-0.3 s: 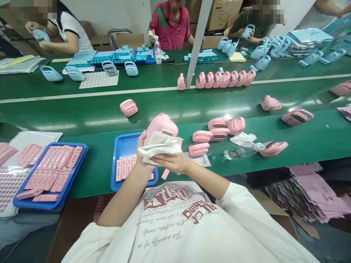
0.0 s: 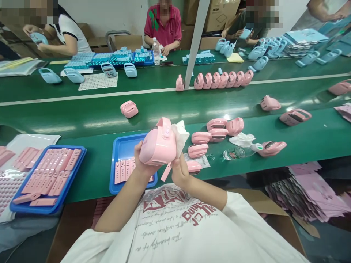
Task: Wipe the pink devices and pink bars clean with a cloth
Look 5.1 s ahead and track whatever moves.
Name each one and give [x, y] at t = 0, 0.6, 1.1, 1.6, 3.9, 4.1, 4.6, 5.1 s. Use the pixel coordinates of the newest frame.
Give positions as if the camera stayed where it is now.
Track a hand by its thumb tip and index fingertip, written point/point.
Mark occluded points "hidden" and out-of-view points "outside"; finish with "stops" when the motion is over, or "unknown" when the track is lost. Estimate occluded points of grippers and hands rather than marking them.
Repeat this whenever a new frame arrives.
pink device with handle: [158, 144] [167, 148] [165, 147] [163, 148] [121, 107] [123, 109] stops
white cloth: [180, 137] [178, 133] [177, 133] hidden [185, 142] [185, 137] [179, 138] [153, 127]
pink device with handle: [129, 110] [129, 110] [129, 110] [129, 110] [129, 110] [129, 110] [123, 86] [109, 105]
pink bar: hidden hidden hidden hidden [182, 146] [184, 140] [177, 124] [150, 113]
left hand: [143, 139]/[157, 137] [151, 144]/[159, 140] [148, 139]/[156, 139] [143, 141]/[155, 138] [126, 114]/[120, 109] [140, 110]/[134, 103] [139, 114]/[141, 113] [119, 117]/[118, 116]
right hand: [174, 161]/[170, 138] [177, 134]/[170, 133] [177, 134]/[171, 135] [175, 133]/[169, 138] [182, 136]/[185, 135] [183, 131]/[185, 130] [171, 130]/[174, 127] [153, 118]/[151, 122]

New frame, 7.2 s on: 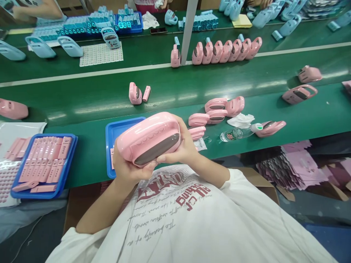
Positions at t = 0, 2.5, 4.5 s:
white cloth: hidden [165, 138] [157, 119]
pink device with handle: [149, 140] [141, 125] [162, 86]
left hand: [156, 156]/[140, 133] [122, 123]/[132, 121] [125, 131]/[123, 129]
right hand: [156, 160]/[160, 114] [169, 126]/[160, 118] [150, 114]/[150, 115]

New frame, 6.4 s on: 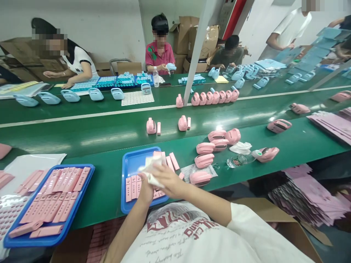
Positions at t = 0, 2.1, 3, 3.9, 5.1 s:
white cloth: [152, 169] [185, 173] [211, 168] [198, 160] [198, 161]
pink bar: [157, 156] [179, 172] hidden hidden hidden
pink device with handle: [204, 160] [204, 160] [204, 160] [196, 161] [185, 165]
left hand: [139, 170]/[162, 164] [178, 165]/[174, 162] [185, 159]/[183, 149] [193, 151]/[190, 149] [185, 148]/[181, 143]
right hand: [157, 183]/[146, 176] [191, 171]/[187, 174] [216, 167]/[211, 158] [203, 161]/[194, 153] [195, 166]/[181, 161]

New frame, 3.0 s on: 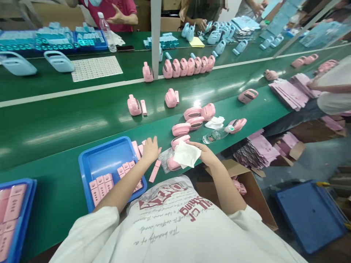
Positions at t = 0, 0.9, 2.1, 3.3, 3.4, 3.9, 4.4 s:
white cloth: [186, 154] [170, 151] [168, 156] [159, 142] [155, 147] [158, 150] hidden
pink device with handle: [180, 141] [164, 157] [147, 168] [154, 170] [153, 171] [142, 159] [121, 155]
left hand: [160, 147]/[156, 136] [162, 143]/[157, 142] [147, 145]/[143, 138] [159, 191]/[144, 159] [160, 187]/[145, 160] [149, 172]/[133, 154] [107, 168]/[111, 153]
right hand: [191, 152]/[185, 143] [175, 152]/[166, 143] [163, 166]/[149, 157] [170, 142]/[151, 141] [163, 160]/[145, 150] [169, 154]/[158, 154] [208, 210]/[198, 206]

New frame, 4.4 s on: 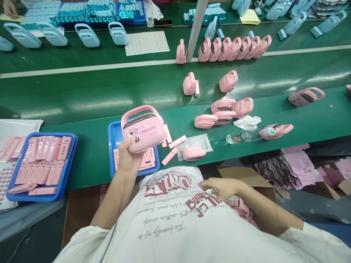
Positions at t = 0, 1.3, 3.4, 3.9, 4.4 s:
white cloth: hidden hidden [181, 151] [180, 138] [179, 123]
pink bar: [178, 142] [178, 142] [175, 140] [168, 116] [159, 85]
pink device with handle: [144, 129] hidden [139, 94] [133, 85] [149, 84]
left hand: [131, 137]/[135, 125] [118, 130]/[139, 125] [138, 102]/[136, 99] [141, 103]/[128, 95] [148, 97]/[136, 86]
right hand: [215, 206]/[206, 199] [198, 201]/[201, 200] [183, 143]/[181, 137] unknown

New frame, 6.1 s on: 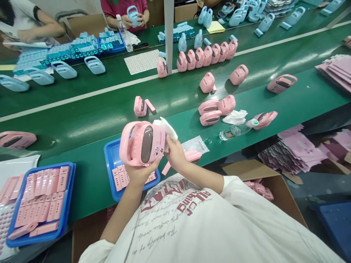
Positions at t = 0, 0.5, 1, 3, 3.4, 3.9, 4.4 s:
white cloth: [167, 131] [148, 130] [169, 126] [147, 155] [172, 125] [174, 133] [176, 138]
pink device with handle: [143, 144] [138, 149] [157, 157] hidden [153, 141] [156, 140] [148, 139]
left hand: [160, 157]/[135, 140] [156, 160]/[136, 139] [149, 179]/[141, 142] unknown
right hand: [166, 134]/[159, 131] [155, 162]/[141, 150] [177, 135]/[164, 134] [158, 170]/[146, 168] [174, 138]/[161, 137] [169, 131]/[166, 133] [173, 132]/[176, 136]

